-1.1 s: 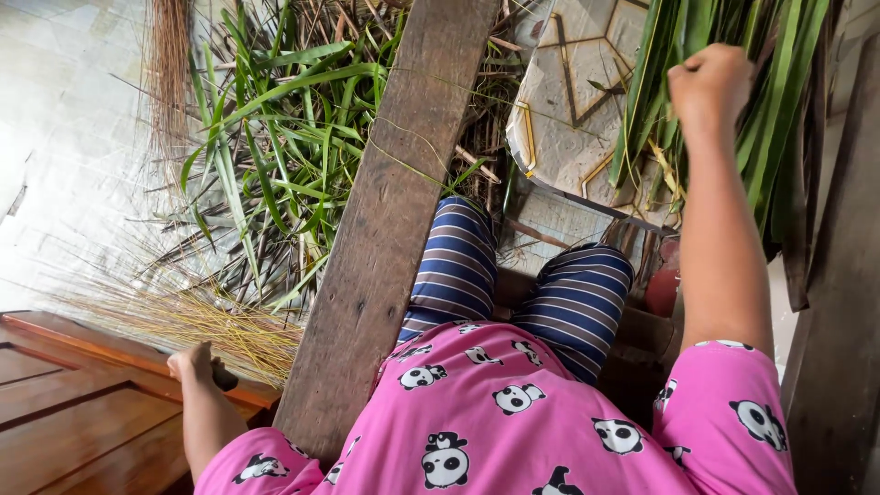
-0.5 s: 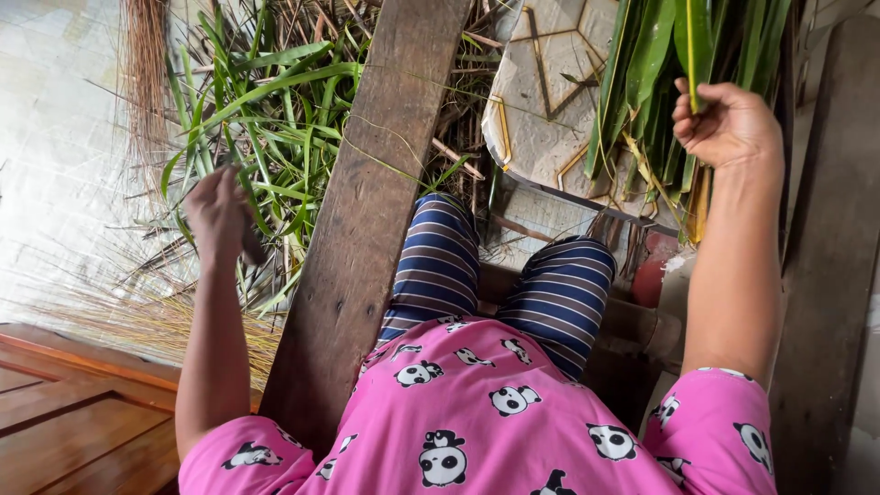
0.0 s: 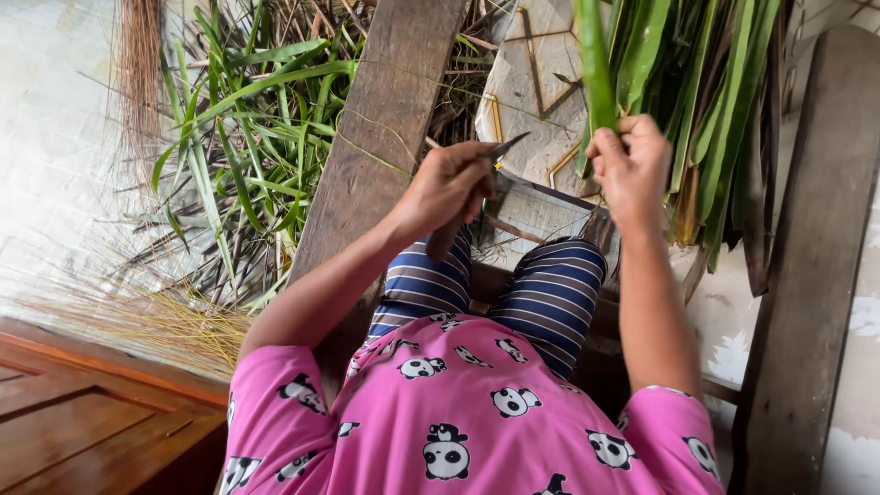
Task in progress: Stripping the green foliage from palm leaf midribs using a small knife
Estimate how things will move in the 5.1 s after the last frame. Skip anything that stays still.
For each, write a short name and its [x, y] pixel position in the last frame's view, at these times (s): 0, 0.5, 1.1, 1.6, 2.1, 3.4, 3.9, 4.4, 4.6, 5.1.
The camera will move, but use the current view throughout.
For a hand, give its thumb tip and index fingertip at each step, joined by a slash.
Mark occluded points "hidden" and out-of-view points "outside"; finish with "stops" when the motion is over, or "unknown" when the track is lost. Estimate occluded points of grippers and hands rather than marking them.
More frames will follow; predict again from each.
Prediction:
small knife with dark handle: [465, 190] [447, 194] [458, 177] [432, 179] [412, 168] hidden [450, 187] [453, 182] [458, 172] [356, 113]
palm leaf with thin midrib: [594, 62] [464, 76] [448, 58] [377, 51] [385, 83] [501, 142] [471, 54] [427, 66] [509, 71] [713, 49]
green strip of palm foliage: hidden hidden hidden hidden hidden hidden [325, 105] [359, 105] [372, 114] [344, 43]
left hand: [484, 164]/[498, 151] [459, 172]/[470, 157] [451, 180]/[460, 150] [419, 189]/[440, 155] [425, 128]/[422, 118] unknown
right hand: [602, 132]/[601, 134] [494, 136]/[497, 146] [478, 139]/[483, 142] [462, 154]/[469, 151] [467, 182]/[475, 177] [702, 302]/[710, 285] [493, 179]/[495, 168] [485, 166]/[480, 178] [515, 141]/[507, 153] [657, 134]/[636, 138]

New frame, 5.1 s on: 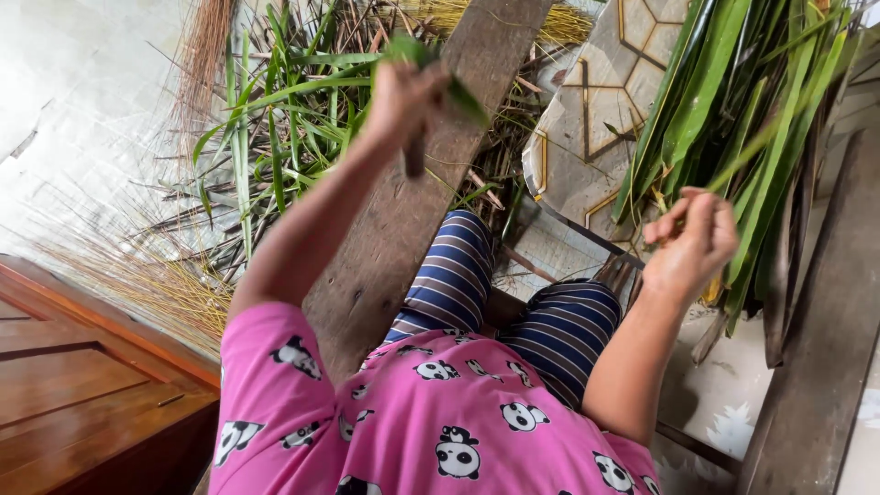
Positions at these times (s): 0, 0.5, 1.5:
small knife with dark handle: [415, 127] [399, 92] [453, 216]
palm leaf with thin midrib: [770, 127] [596, 102] [518, 92]
left hand: [445, 70]/[447, 77] [426, 110]/[404, 96] [484, 173]/[495, 172]
right hand: [703, 196]/[682, 196] [585, 222]/[572, 220] [530, 207]/[521, 206]

